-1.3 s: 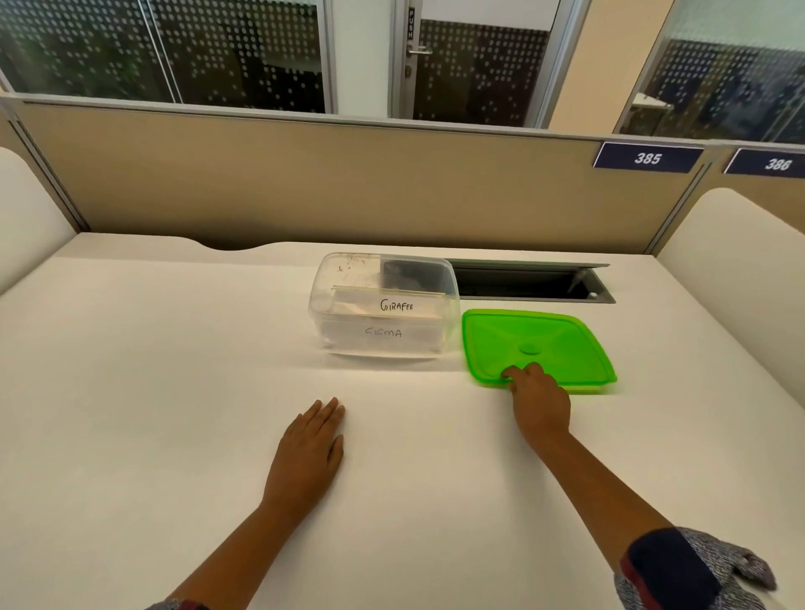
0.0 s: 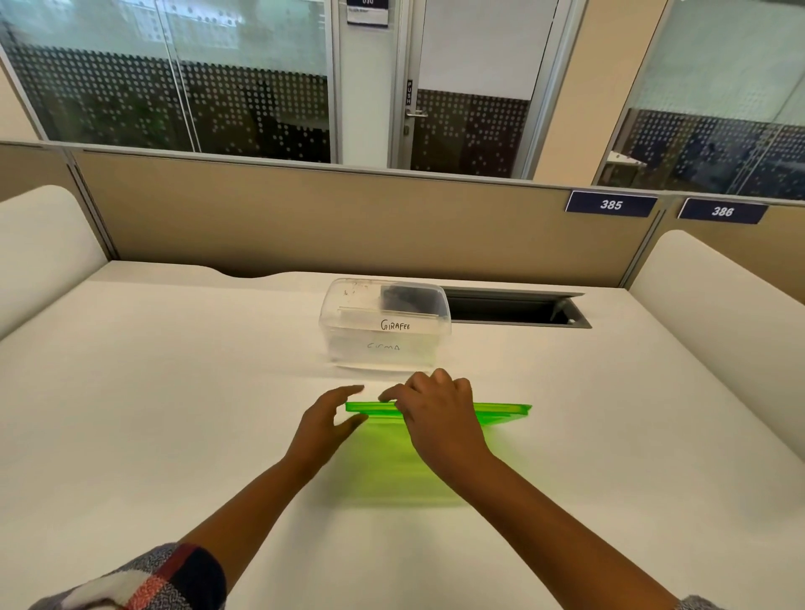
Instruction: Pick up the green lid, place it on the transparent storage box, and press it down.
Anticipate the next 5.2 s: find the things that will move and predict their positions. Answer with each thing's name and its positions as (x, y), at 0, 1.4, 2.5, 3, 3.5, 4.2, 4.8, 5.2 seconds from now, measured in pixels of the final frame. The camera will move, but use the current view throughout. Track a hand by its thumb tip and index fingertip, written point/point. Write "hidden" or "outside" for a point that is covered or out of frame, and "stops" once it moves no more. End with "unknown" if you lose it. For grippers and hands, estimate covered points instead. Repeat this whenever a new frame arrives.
green plastic lid: (438, 411) (398, 311) (382, 307) (385, 310) (382, 316) (385, 324) (384, 320) (382, 313)
left hand: (361, 418)/(357, 391) (339, 294)/(329, 297) (324, 294)/(319, 299) (329, 297)/(315, 303) (357, 284)/(345, 273) (331, 280)/(329, 288) (329, 283)/(330, 287) (338, 264)/(335, 273)
right hand: (406, 397)/(382, 384) (465, 312)/(470, 335) (445, 306)/(453, 323) (417, 287)/(427, 280) (406, 285)/(421, 286) (416, 276)/(424, 288) (406, 284)/(411, 279) (397, 305)/(407, 285)

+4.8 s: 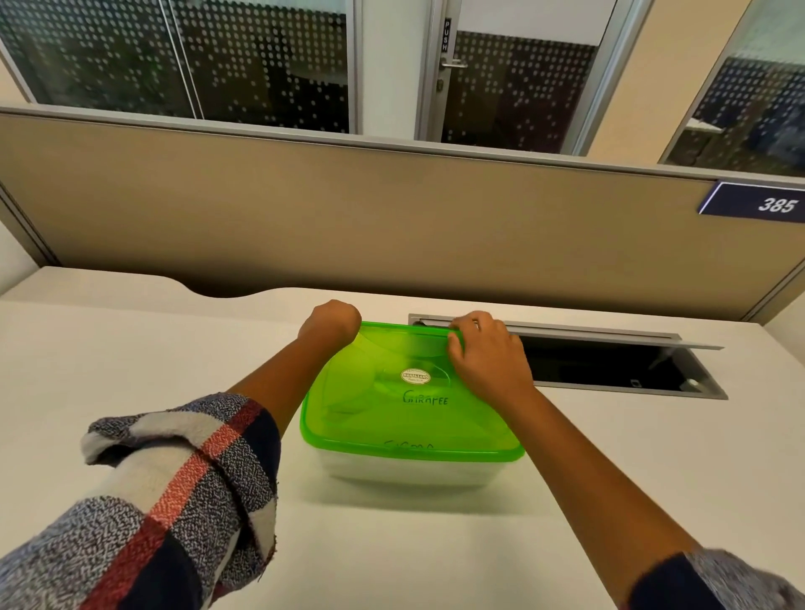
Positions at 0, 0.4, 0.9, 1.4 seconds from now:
left hand: (333, 323)/(335, 324) (346, 299)/(342, 310) (384, 385)/(359, 338) (385, 384)/(354, 336)
right hand: (452, 336)/(459, 323) (439, 380)/(454, 339) (440, 380)/(455, 339) (450, 379)/(456, 351)

